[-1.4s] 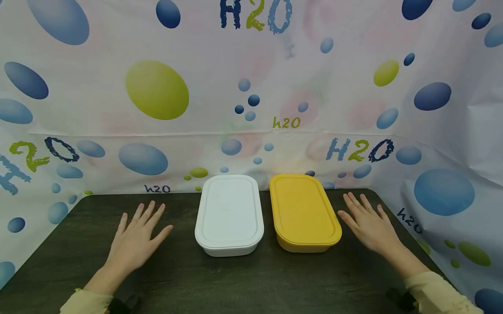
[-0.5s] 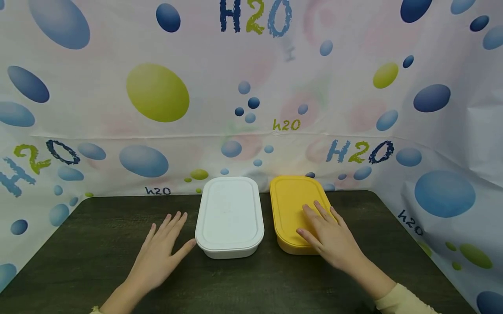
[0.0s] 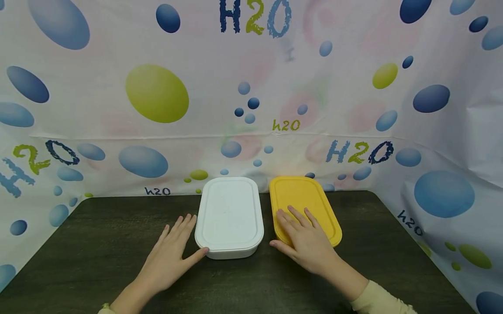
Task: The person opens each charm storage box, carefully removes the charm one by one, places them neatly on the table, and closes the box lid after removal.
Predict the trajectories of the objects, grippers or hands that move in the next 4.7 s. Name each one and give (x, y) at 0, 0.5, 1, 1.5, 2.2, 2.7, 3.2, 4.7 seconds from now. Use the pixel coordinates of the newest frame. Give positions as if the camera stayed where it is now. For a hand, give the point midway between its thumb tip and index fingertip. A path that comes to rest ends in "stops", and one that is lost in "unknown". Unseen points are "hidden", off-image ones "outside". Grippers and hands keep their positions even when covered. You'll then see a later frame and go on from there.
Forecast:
white plastic lid: (229, 213) (229, 213) (229, 213) (229, 212) (230, 211) (229, 206) (219, 203) (180, 203)
right hand: (273, 228) (259, 232) (255, 234) (254, 234) (254, 231) (256, 227) (248, 223) (201, 214)

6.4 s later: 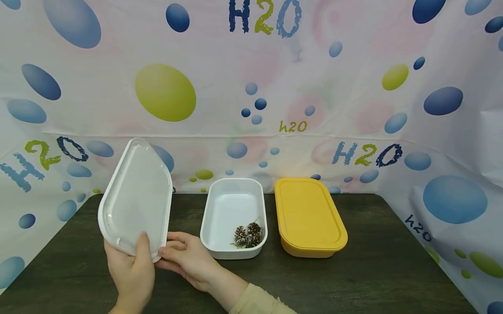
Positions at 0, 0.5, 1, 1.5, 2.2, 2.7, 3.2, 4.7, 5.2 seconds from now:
white plastic lid: (137, 199) (127, 203) (134, 205) (136, 225) (137, 235) (122, 235) (109, 236) (103, 237) (103, 237)
left hand: (130, 226) (117, 226) (85, 236) (143, 259) (140, 276) (128, 276) (112, 275) (127, 262) (184, 245)
right hand: (156, 244) (164, 234) (166, 232) (161, 241) (158, 249) (149, 258) (132, 262) (136, 251) (189, 234)

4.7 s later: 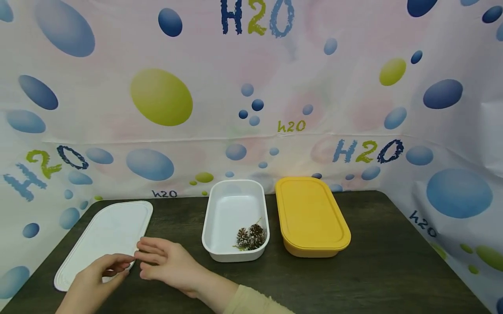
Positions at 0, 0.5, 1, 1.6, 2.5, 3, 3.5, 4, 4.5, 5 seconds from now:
left hand: (130, 267) (184, 249) (233, 240) (275, 235) (293, 230) (298, 237) (294, 236) (292, 234) stops
right hand: (137, 256) (189, 238) (252, 216) (291, 210) (313, 207) (323, 211) (335, 213) stops

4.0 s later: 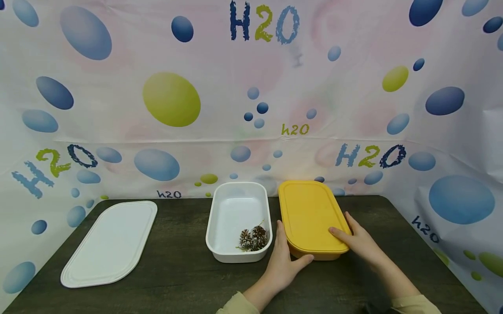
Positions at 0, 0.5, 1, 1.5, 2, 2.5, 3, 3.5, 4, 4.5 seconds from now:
yellow plastic lid: (313, 215) (313, 216) (313, 215) (314, 211) (313, 205) (312, 201) (315, 200) (305, 203) (298, 201) (295, 198)
left hand: (295, 235) (294, 234) (296, 232) (295, 230) (292, 227) (290, 227) (291, 229) (294, 232) (294, 238) (281, 233)
right hand: (339, 220) (339, 219) (340, 217) (341, 213) (342, 205) (343, 197) (344, 194) (334, 195) (328, 193) (310, 204)

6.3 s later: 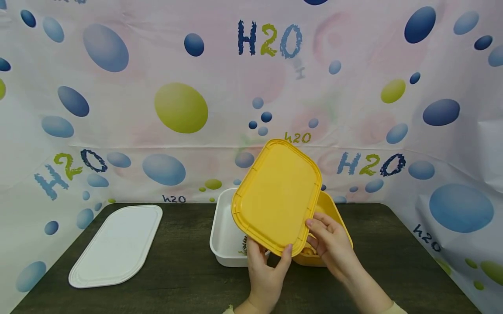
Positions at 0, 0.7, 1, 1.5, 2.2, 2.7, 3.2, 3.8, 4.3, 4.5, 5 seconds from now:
yellow plastic lid: (277, 197) (272, 202) (270, 205) (261, 219) (233, 229) (209, 230) (181, 229) (169, 244) (172, 246) stops
left hand: (279, 233) (270, 248) (253, 252) (226, 246) (205, 252) (180, 255) (149, 251) (138, 258) (145, 261) (148, 265) (150, 268)
right hand: (305, 218) (304, 216) (305, 217) (294, 222) (269, 228) (245, 233) (217, 243) (201, 258) (197, 267) (196, 270) (192, 270)

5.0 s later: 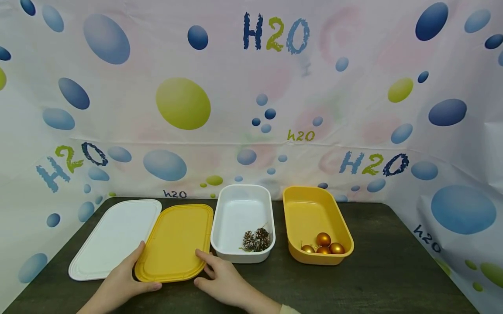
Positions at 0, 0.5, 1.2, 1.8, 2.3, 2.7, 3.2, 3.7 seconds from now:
left hand: (151, 263) (153, 262) (156, 259) (159, 256) (190, 241) (210, 242) (216, 243) (214, 244)
right hand: (193, 266) (191, 264) (192, 262) (193, 262) (195, 270) (209, 275) (219, 268) (237, 241)

